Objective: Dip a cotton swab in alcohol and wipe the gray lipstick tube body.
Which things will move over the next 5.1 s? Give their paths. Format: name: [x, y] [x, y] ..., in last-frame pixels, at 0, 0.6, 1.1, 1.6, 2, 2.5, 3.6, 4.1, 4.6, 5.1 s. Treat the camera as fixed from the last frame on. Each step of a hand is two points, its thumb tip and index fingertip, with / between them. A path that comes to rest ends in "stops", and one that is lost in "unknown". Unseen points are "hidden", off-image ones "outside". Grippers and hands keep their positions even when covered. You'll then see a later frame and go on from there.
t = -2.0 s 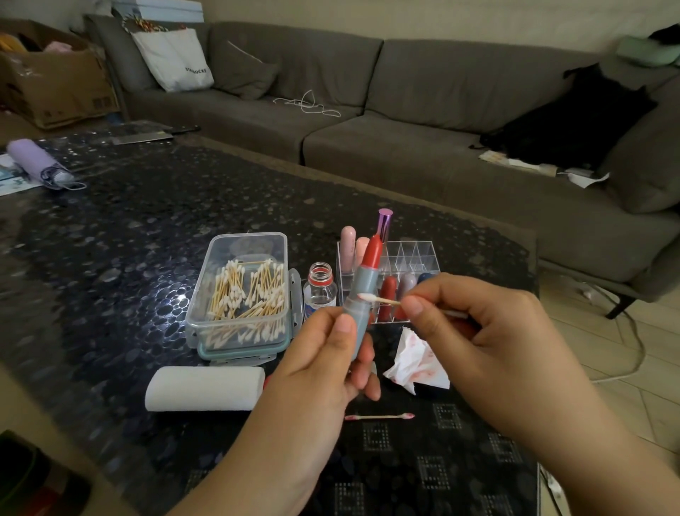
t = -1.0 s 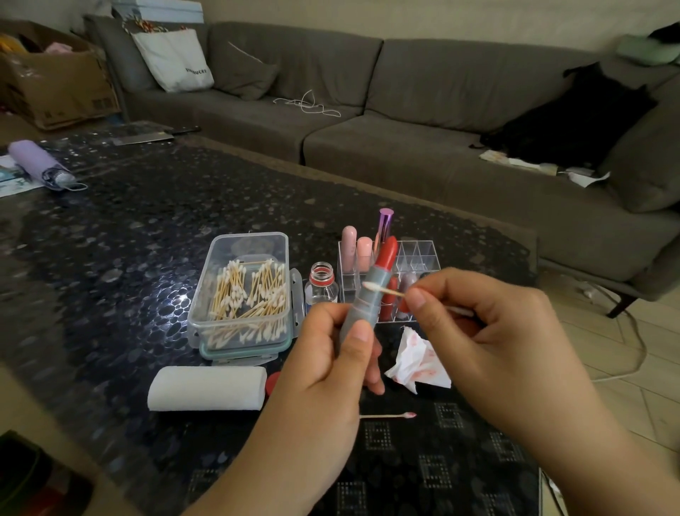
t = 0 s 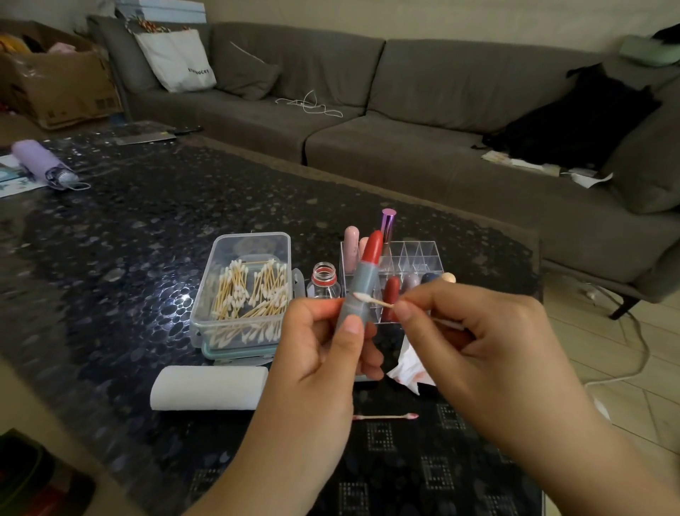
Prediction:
gray lipstick tube with red bullet: [361, 289] [360, 293] [361, 283] [365, 287] [377, 290] [378, 293] [382, 293] [386, 295] [383, 295] [390, 296]
wooden cotton swab: [398, 309] [399, 304] [406, 301] [408, 301] [414, 300] [421, 302] [440, 305] stops
left hand: [360, 311]/[371, 313] [365, 320]/[358, 315] [376, 318]/[364, 304] [377, 322]/[375, 308] [370, 321]/[393, 313] [387, 333]/[403, 321] [401, 342]/[415, 331] [390, 313]/[415, 320] [370, 297]/[424, 318] [394, 317]/[425, 326]
right hand: [398, 306]/[389, 326] [393, 304]/[387, 326] [396, 292]/[406, 316] [403, 291]/[400, 310] [407, 290]/[401, 311] [421, 300]/[410, 317] [439, 297]/[430, 317] [443, 294]/[438, 325] stops

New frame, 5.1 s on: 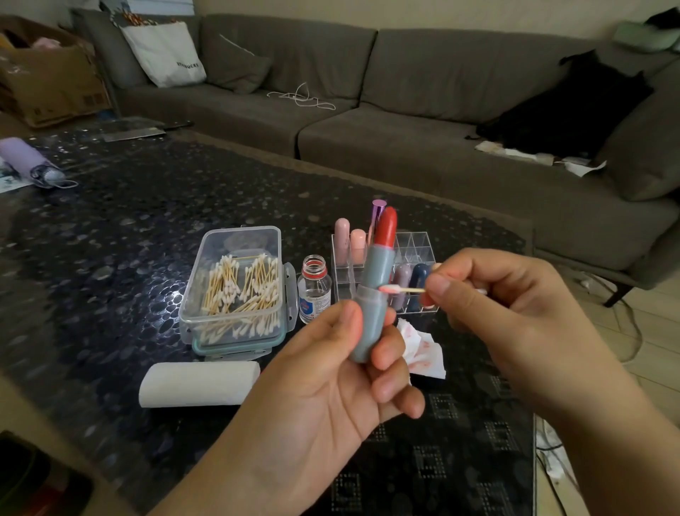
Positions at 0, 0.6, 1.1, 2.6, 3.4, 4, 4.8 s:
gray lipstick tube with red bullet: [374, 285] [369, 284] [363, 283] [363, 284] [372, 292] [363, 290] [349, 280]
wooden cotton swab: [428, 290] [431, 289] [418, 288] [414, 298] [411, 294] [408, 304] [411, 301]
left hand: [377, 307]/[409, 315] [361, 295]/[409, 320] [367, 303]/[396, 306] [363, 295]/[412, 313] [365, 322]/[404, 319] [363, 315]/[395, 317] [340, 305]/[368, 298]
right hand: [427, 284]/[423, 309] [431, 282]/[429, 312] [417, 287]/[415, 318] [408, 291]/[405, 321] [399, 289]/[408, 316] [397, 298]/[407, 322] [413, 297]/[405, 311]

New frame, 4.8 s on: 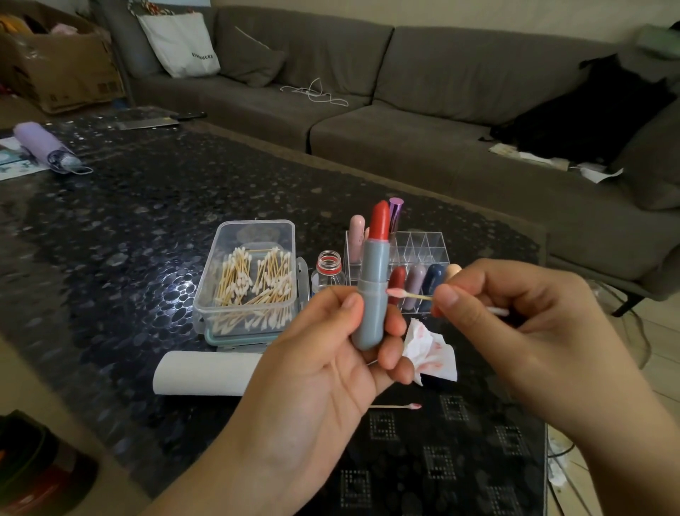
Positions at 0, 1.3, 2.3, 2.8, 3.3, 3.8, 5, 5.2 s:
gray lipstick tube with red bullet: [374, 277] [381, 273] [395, 279] [390, 277] [386, 279] [390, 281] [376, 274] [379, 276]
wooden cotton swab: [438, 300] [435, 293] [433, 298] [434, 289] [431, 290] [426, 300] [437, 297] [411, 302]
left hand: [366, 301]/[392, 296] [377, 304]/[405, 294] [401, 317]/[424, 299] [384, 306]/[424, 295] [382, 305]/[419, 304] [402, 316]/[429, 308] [396, 317]/[395, 299] [406, 325]/[394, 299]
right hand: [442, 296]/[430, 311] [421, 293]/[426, 315] [436, 294]/[427, 313] [436, 284]/[425, 309] [433, 288]/[427, 318] [430, 296]/[417, 312] [440, 290]/[437, 321] [408, 300]/[410, 331]

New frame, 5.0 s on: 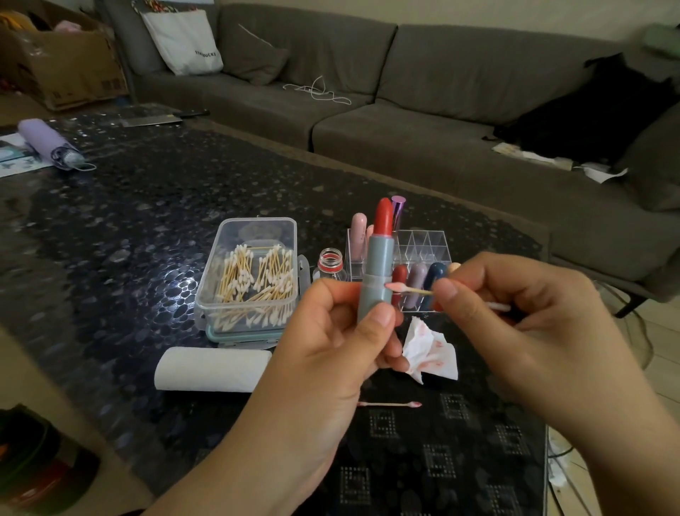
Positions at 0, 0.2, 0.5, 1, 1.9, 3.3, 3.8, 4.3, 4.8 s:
gray lipstick tube with red bullet: [377, 271] [380, 273] [374, 271] [385, 270] [385, 266] [377, 267] [386, 268] [361, 280] [379, 298]
wooden cotton swab: [438, 295] [412, 300] [423, 299] [435, 291] [436, 282] [428, 286] [436, 280] [448, 306] [475, 313]
left hand: [397, 314]/[396, 296] [407, 322]/[395, 296] [406, 318]/[419, 295] [384, 306]/[409, 285] [394, 307]/[398, 282] [371, 304]/[398, 290] [392, 317]/[386, 283] [374, 310]/[377, 288] [388, 323]/[390, 312]
right hand: [441, 287]/[438, 319] [409, 298]/[411, 328] [422, 296]/[420, 325] [433, 288]/[431, 316] [436, 279]/[435, 299] [419, 287]/[423, 302] [436, 279]/[429, 294] [446, 298]/[444, 313] [473, 302]/[469, 313]

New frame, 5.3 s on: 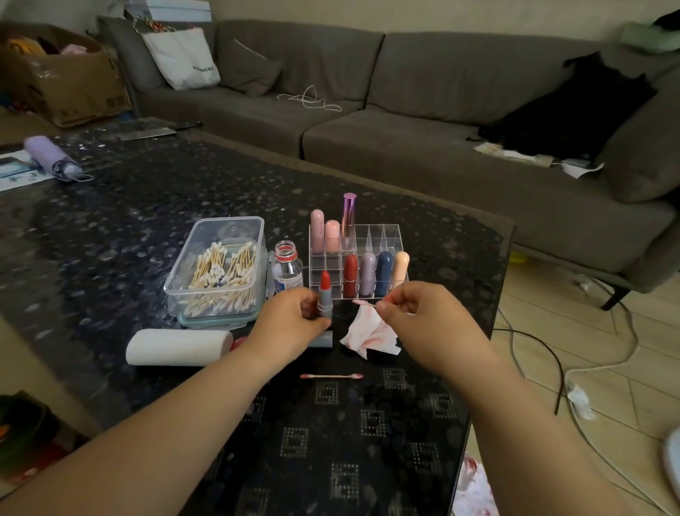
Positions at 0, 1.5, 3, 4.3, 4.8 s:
wooden cotton swab: [378, 307] [373, 308] [335, 311] [325, 332] [322, 332]
gray lipstick cap: [320, 339] [307, 317] [296, 318] [289, 317] [288, 319]
left hand: [330, 320]/[329, 309] [310, 329]/[311, 313] [292, 319]/[318, 314] [283, 311]/[303, 314] [287, 301]/[301, 316]
right hand: [374, 299]/[376, 307] [368, 304]/[366, 311] [326, 318]/[334, 329] [317, 331]/[325, 341] [315, 333]/[324, 341]

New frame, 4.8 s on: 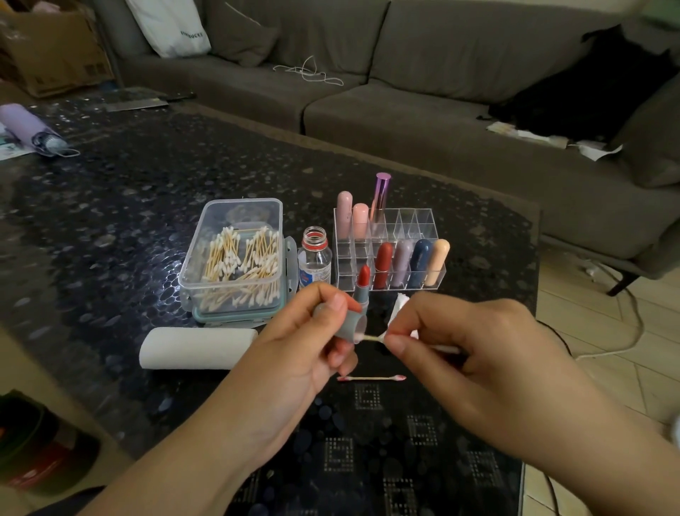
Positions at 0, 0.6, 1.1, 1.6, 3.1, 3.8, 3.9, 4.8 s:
gray lipstick tube with red bullet: [362, 289] [362, 289] [362, 289] [362, 289] [362, 291] [374, 290] [375, 296] [368, 287]
wooden cotton swab: [393, 340] [401, 327] [395, 339] [390, 340] [375, 354] stops
gray lipstick cap: [345, 323] [342, 318] [348, 322] [348, 324] [328, 335] hidden hidden hidden
left hand: [347, 302]/[364, 321] [351, 315]/[370, 311] [350, 315]/[376, 319] [348, 319]/[374, 319] [335, 352]/[337, 323] [386, 336]/[389, 323] [380, 332]/[393, 339] [381, 315]/[393, 313]
right hand: [390, 344]/[395, 351] [398, 330]/[401, 342] [391, 338]/[394, 350] [381, 339]/[391, 355] [345, 303]/[358, 282] [353, 289]/[360, 306] [364, 292]/[361, 311] [351, 281]/[344, 297]

